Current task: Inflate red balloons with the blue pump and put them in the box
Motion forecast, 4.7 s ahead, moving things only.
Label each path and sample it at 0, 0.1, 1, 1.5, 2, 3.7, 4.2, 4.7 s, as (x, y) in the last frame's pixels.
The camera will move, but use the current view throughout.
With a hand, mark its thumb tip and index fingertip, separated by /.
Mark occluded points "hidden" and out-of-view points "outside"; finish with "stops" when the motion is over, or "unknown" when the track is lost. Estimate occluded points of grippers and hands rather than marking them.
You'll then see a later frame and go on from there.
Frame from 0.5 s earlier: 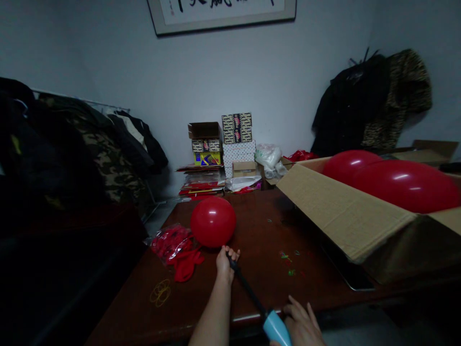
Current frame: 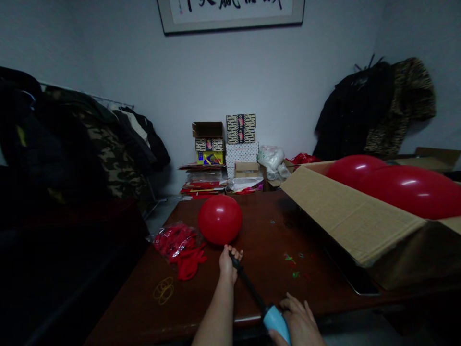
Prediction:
blue hand pump with black rod: (274, 320) (271, 314) (249, 287) (273, 330) (268, 326) (269, 320) (267, 318) (259, 306)
right hand: (272, 332)/(278, 319) (269, 325)/(274, 314) (248, 293)/(255, 284) unknown

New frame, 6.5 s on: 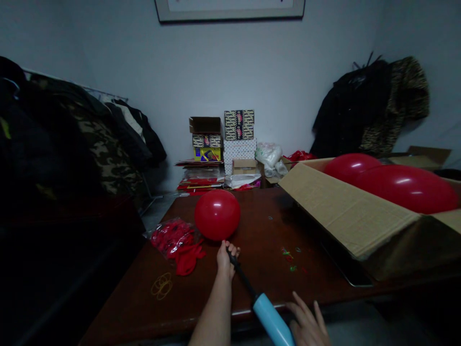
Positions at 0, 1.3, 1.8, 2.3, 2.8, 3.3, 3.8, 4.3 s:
blue hand pump with black rod: (266, 310) (261, 308) (271, 324) (262, 309) (245, 280) (258, 301) (274, 325) (262, 307)

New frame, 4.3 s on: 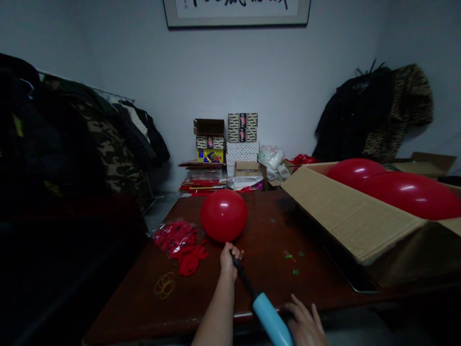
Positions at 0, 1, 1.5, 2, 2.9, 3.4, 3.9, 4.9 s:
blue hand pump with black rod: (265, 309) (258, 298) (280, 336) (266, 315) (261, 302) (277, 328) (265, 311) (269, 314)
right hand: (282, 335)/(283, 330) (270, 333)/(273, 313) unknown

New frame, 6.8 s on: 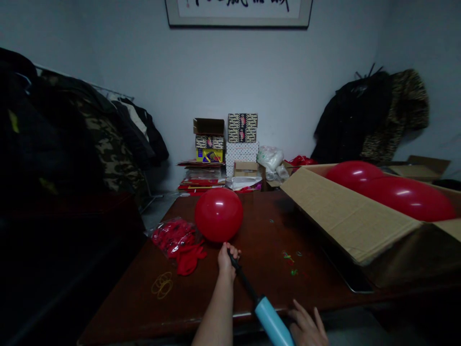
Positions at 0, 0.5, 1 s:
blue hand pump with black rod: (267, 313) (272, 329) (263, 313)

